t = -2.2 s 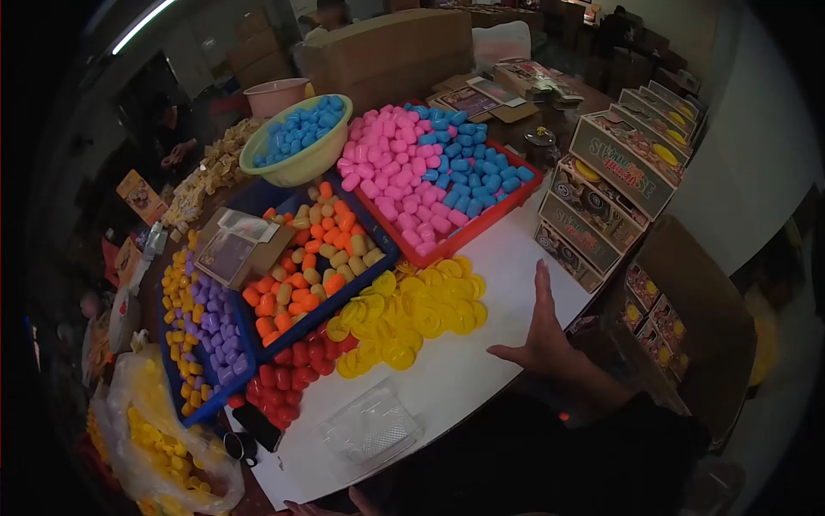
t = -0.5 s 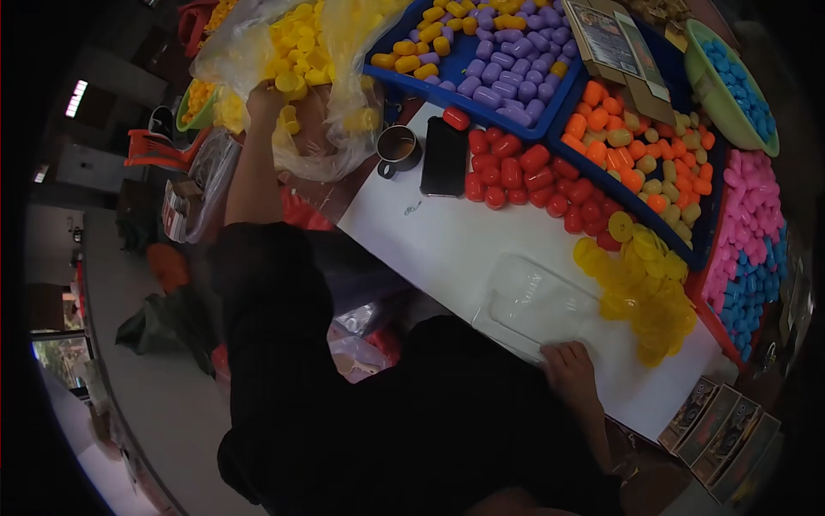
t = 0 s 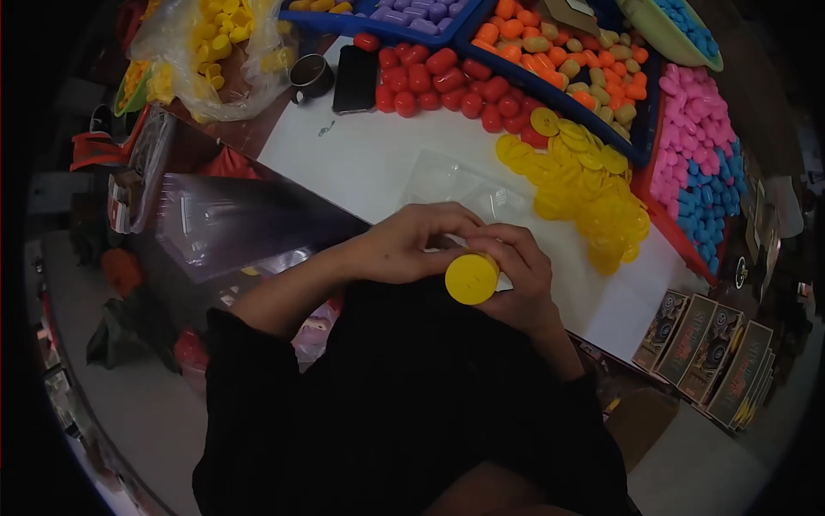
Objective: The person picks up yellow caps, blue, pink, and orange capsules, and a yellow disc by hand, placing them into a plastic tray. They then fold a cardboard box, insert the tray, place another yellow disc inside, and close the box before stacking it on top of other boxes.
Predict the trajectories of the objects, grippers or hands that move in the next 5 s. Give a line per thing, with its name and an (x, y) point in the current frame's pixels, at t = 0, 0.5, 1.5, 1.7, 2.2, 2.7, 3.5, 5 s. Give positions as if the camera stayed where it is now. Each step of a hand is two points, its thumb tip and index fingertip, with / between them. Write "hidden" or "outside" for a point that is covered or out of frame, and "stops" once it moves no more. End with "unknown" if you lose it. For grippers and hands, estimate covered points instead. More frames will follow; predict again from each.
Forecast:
yellow plastic cap: (472, 277) (421, 221) (438, 215) stops
red capsule: hidden hidden (681, 160) (692, 167) hidden hidden hidden (505, 233)
left hand: (465, 255)/(474, 245) (428, 205)/(421, 212) (437, 210)/(442, 203) (434, 207)/(440, 200) (428, 202)/(433, 199) (426, 202)/(431, 199) (435, 197)/(439, 191) (352, 0)/outside
right hand: (457, 277)/(471, 237) (462, 263)/(468, 237) (689, 132)/(681, 146) (704, 153)/(709, 166) (690, 148)/(700, 145) (707, 195)/(713, 193) (483, 238)/(465, 209) (590, 73)/(591, 52)

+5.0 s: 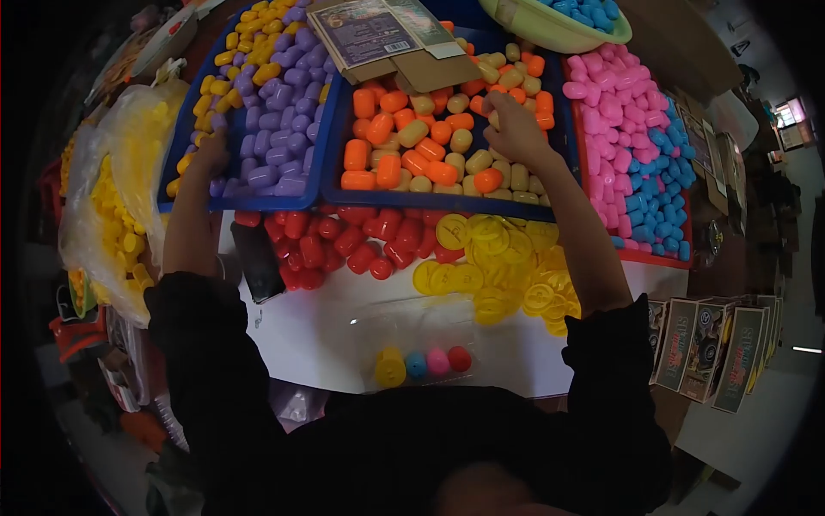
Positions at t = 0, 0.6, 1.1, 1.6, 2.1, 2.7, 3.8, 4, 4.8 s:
orange capsule: hidden (496, 287) (411, 384) stops
tan capsule: (496, 119) (490, 240) (475, 358) (459, 345) (429, 362) stops
yellow capsule: hidden hidden (416, 367) (399, 363) (384, 358) stops
purple capsule: hidden hidden (407, 353) (404, 344) (401, 335) stops
printed cardboard box: (389, 36) hidden hidden hidden (384, 42) (482, 118) (545, 449) (524, 462) (536, 430)
left hand: (221, 148)/(224, 129) (243, 198)/(251, 176) (430, 341)/(418, 329) (433, 347)/(428, 331) (394, 340)/(384, 333) (456, 224)/(402, 124) (531, 458)/(547, 419) (532, 465)/(531, 439) (507, 443)/(520, 438)
right hand: (484, 132)/(477, 104) (509, 267)/(513, 237) (458, 375)/(455, 341) (460, 352)/(463, 334) (450, 110)/(478, 69) (557, 203)/(575, 168) (555, 441)/(582, 414) (530, 457)/(562, 424) (578, 442)/(604, 416)

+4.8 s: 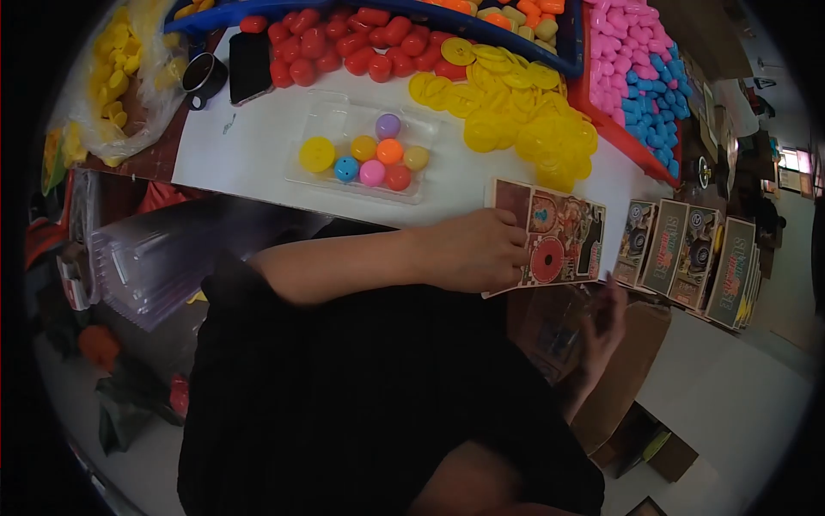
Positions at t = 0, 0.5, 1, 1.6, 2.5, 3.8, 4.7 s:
clear plastic tray: (363, 148) (383, 159) (371, 174) (339, 164) hidden hidden hidden
yellow plastic cap: (317, 155) hidden hidden (318, 176) hidden hidden hidden
red capsule: (397, 177) (398, 177) (402, 200) hidden hidden hidden hidden
pink capsule: (373, 173) (373, 172) (379, 192) (369, 194) hidden hidden hidden
blue capsule: (346, 169) (351, 178) (356, 188) (342, 187) hidden hidden hidden
orange capsule: (389, 151) (389, 151) (397, 173) (378, 173) hidden hidden hidden
yellow capsule: (363, 148) (370, 157) (377, 166) (364, 169) hidden hidden hidden
purple capsule: (388, 126) (390, 130) (398, 150) (383, 149) hidden hidden hidden
printed cardboard box: (544, 237) (509, 201) (478, 190) (452, 183) (442, 168) stops
yellow disc: hidden hidden hidden hidden hidden (443, 187) (424, 188)
left hand: (497, 280)/(513, 276) (342, 191)/(406, 105) (347, 208)/(412, 121) (302, 178)/(304, 174) (303, 137)/(310, 107) (401, 213)/(420, 139) (395, 200)/(395, 172)
right hand: (575, 307)/(606, 274) (475, 221)/(466, 220) (437, 212)/(424, 206) (397, 213)/(385, 215) (477, 152)/(482, 131) (440, 205)/(446, 177) (452, 206)/(446, 189)

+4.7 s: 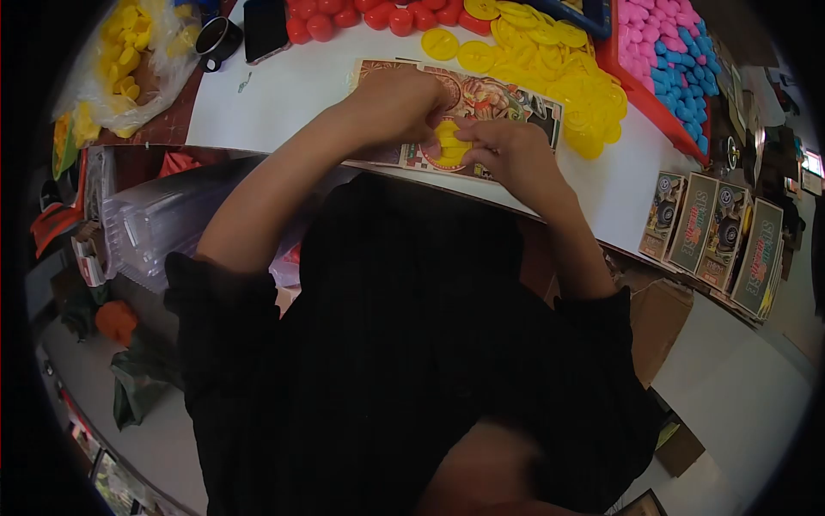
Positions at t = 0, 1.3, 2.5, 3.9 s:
printed cardboard box: (467, 123) (523, 114) (515, 146) (646, 209)
yellow disc: (447, 143) hidden hidden (654, 184)
left hand: (416, 149)/(417, 120) (487, 89)/(480, 39) (359, 138)/(358, 113) (152, 271)/(148, 274)
right hand: (478, 157)/(471, 139) (575, 152)/(599, 111) (554, 219)/(624, 171) (486, 252)/(502, 220)

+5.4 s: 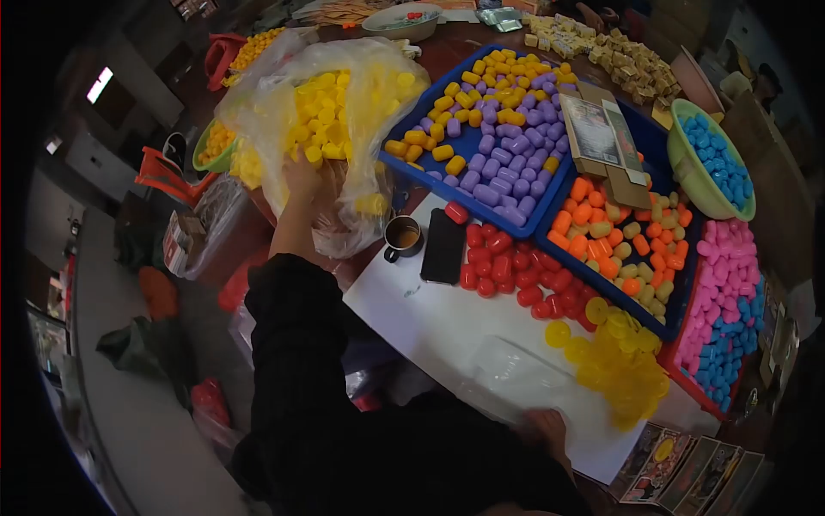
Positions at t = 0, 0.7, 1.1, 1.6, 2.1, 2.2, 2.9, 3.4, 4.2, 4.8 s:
yellow plastic cap: hidden (332, 173) (470, 351) (483, 336) (491, 376) (490, 375) (481, 378) (476, 379) (491, 375) (494, 370)
pink capsule: hidden hidden hidden hidden hidden hidden hidden hidden (599, 400) (530, 397)
blue capsule: hidden hidden hidden hidden hidden hidden hidden hidden (583, 387) (513, 386)
left hand: (316, 167)/(299, 149) (345, 158)/(347, 166) (480, 363)/(477, 353) (496, 364)/(494, 352) (496, 379)/(502, 372) (493, 376)/(499, 370) (491, 376)/(497, 371) (487, 377)/(492, 372) (500, 373)/(506, 367) (501, 372)/(504, 361)
right hand: (515, 430)/(522, 414) (526, 423)/(532, 414) (534, 432)/(535, 424) (529, 430)/(531, 419) (534, 322)/(535, 304) (548, 326)/(547, 310) (717, 314)/(722, 313) (714, 326)/(723, 321) (596, 396)/(602, 375) (518, 417)/(522, 375)

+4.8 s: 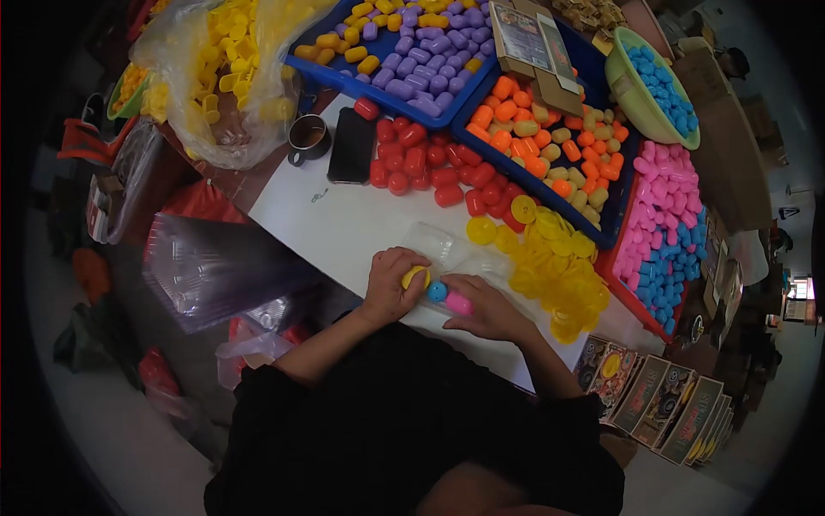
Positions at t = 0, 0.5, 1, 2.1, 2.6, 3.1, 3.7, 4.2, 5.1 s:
purple capsule: hidden hidden hidden (395, 34) (477, 272) (465, 287) (465, 287) (465, 287) hidden
tan capsule: hidden hidden hidden hidden (505, 285) (438, 268) (438, 268) (438, 268) hidden
orange capsule: hidden hidden hidden hidden (527, 301) (530, 305) (457, 278) (457, 278) hidden
yellow capsule: hidden hidden hidden hidden hidden (488, 254) (474, 240) (460, 228) hidden
printed cardboard box: (534, 49) (534, 49) (534, 49) (534, 49) hidden hidden hidden (538, 45) (602, 334)
left hand: (422, 275)/(425, 263) (426, 272)/(428, 260) (421, 254)/(417, 224) (402, 40)/(387, 25) (474, 278)/(491, 259) (480, 240)/(484, 229) (454, 250)/(458, 238) (467, 198)/(474, 188) (544, 333)/(589, 282)
right hand: (447, 326)/(446, 278) (473, 332)/(468, 280) (471, 325)/(464, 282) (555, 145)/(553, 126) (501, 298)/(512, 273) (531, 303)/(527, 291) (473, 315)/(488, 281) (554, 74)/(578, 73) (591, 353)/(634, 337)

